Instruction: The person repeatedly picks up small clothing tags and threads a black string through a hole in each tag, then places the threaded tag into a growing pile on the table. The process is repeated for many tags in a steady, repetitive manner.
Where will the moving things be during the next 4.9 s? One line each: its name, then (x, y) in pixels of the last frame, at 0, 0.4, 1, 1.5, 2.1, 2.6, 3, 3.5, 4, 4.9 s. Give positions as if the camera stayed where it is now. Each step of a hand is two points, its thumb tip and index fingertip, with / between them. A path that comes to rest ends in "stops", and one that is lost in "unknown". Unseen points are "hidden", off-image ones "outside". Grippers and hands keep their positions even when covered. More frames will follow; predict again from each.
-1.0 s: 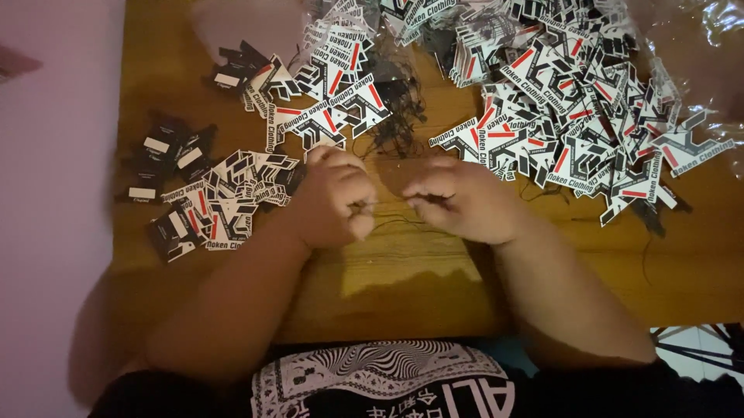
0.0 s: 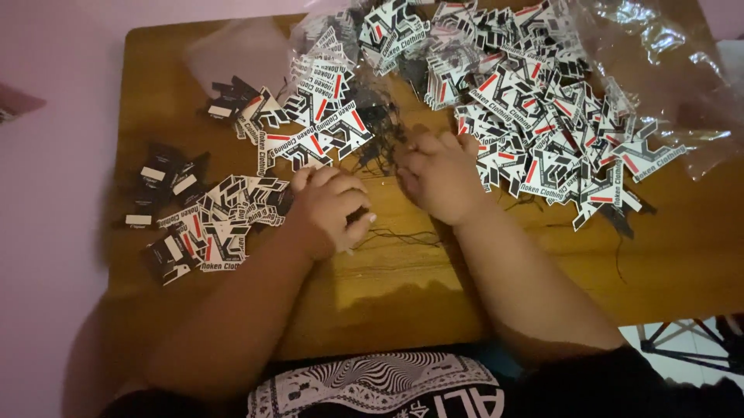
black tag string: (398, 157) (412, 148) (423, 160) (383, 224) (398, 234) hidden hidden hidden hidden hidden
black tag string: hidden hidden hidden hidden (417, 185) (379, 207) (383, 209) (398, 233) hidden hidden
black tag string: hidden hidden hidden hidden hidden hidden hidden (392, 169) (401, 174) (377, 192)
left hand: (374, 213)/(366, 206) (373, 218)/(366, 211) (376, 224)/(375, 212) (387, 230)/(372, 216) (373, 210)/(369, 204) (369, 213)/(372, 208) (346, 213)/(344, 213) (374, 226)/(365, 203) (374, 226)/(365, 211) (355, 205)/(354, 208)
right hand: (398, 173)/(402, 163) (429, 137)/(433, 144) (470, 124)/(463, 132) (378, 226)/(380, 224) (448, 166)/(446, 194) (393, 210)/(378, 209) (415, 201)/(417, 197) (410, 190)/(407, 176) (408, 176)/(415, 174) (392, 191)/(390, 183)

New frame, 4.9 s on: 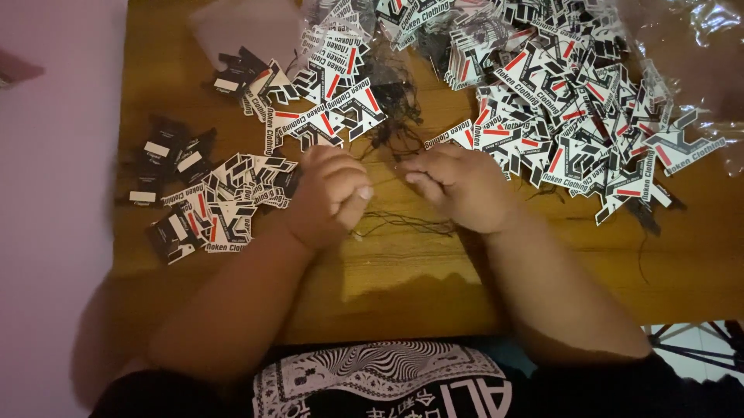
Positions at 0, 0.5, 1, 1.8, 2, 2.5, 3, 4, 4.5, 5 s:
black tag string: (389, 176) (398, 212) (403, 219) hidden hidden hidden hidden hidden hidden hidden
black tag string: hidden hidden hidden (396, 151) (397, 154) (428, 160) (391, 191) (400, 215) hidden hidden
left hand: (366, 190)/(365, 192) (356, 201)/(345, 200) (370, 186)/(361, 175) (391, 206)/(378, 199) (387, 202)/(378, 193) (391, 207)/(384, 183) (390, 196)/(378, 193) (364, 194)/(343, 187) (371, 186)/(365, 179) (385, 196)/(377, 159)
right hand: (406, 176)/(405, 168) (447, 200)/(459, 192) (414, 172)/(422, 166) (398, 163)/(402, 156) (402, 156)/(412, 156) (483, 132)/(490, 129) (397, 187)/(388, 191) (413, 179)/(424, 169) (411, 159)/(413, 152) (428, 155)/(422, 150)

